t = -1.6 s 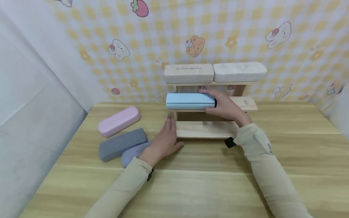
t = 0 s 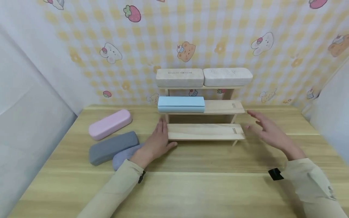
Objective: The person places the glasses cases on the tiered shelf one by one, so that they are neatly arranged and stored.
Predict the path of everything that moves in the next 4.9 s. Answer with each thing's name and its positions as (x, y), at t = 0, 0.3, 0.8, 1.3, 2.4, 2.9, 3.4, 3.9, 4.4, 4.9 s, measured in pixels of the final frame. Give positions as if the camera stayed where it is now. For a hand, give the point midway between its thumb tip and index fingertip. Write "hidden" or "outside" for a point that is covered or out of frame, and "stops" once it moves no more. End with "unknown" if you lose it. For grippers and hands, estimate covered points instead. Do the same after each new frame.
right hand: (246, 118) (235, 129) unknown

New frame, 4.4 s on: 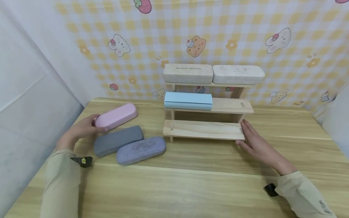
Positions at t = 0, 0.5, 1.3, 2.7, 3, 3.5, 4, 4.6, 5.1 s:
pink glasses case: (116, 117) (117, 117) (115, 116) (121, 107) (124, 104) (139, 97) (173, 91) (217, 94) (243, 97)
left hand: (100, 122) (103, 124) (101, 122) (103, 112) (106, 110) (120, 103) (152, 94) (196, 97) (222, 96)

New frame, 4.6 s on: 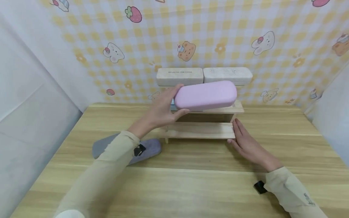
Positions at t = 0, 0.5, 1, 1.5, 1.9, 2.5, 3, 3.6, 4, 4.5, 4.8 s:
pink glasses case: (206, 96) (230, 97) (235, 100) (231, 102) (231, 102) stops
left hand: (186, 99) (211, 97) (217, 99) (219, 100) (217, 102) (213, 105) (213, 105) (211, 106) (210, 104) (195, 136) (165, 146)

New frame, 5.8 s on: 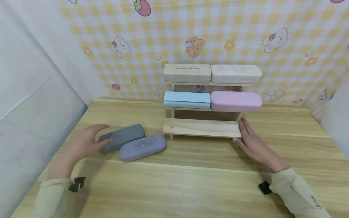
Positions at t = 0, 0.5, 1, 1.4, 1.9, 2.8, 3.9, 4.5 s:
dark gray glasses case: (121, 138) (121, 138) (121, 138) (121, 138) (121, 138) (122, 133) (138, 121) (161, 126)
left hand: (107, 135) (105, 140) (104, 143) (103, 146) (104, 144) (102, 135) (118, 124) (142, 125)

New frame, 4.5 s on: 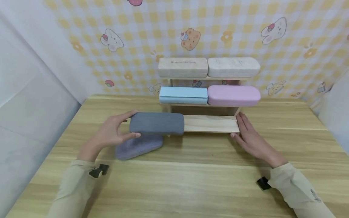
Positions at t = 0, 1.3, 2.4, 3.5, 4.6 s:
dark gray glasses case: (156, 124) (178, 120) (181, 120) stops
purple glasses case: (139, 146) (139, 146) (139, 146) (139, 146) (150, 146)
left hand: (137, 123) (160, 118) (163, 117) (130, 139) (138, 148)

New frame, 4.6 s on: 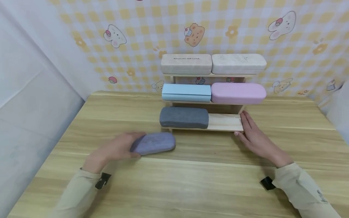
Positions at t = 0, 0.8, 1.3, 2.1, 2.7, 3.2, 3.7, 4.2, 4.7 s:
purple glasses case: (152, 144) (190, 150) (205, 152) stops
left hand: (140, 146) (177, 148) (192, 149) (183, 139) (165, 118) stops
right hand: (237, 122) (237, 122) (238, 122) (237, 122) (238, 122) (239, 123) (249, 137) (232, 154) (219, 154)

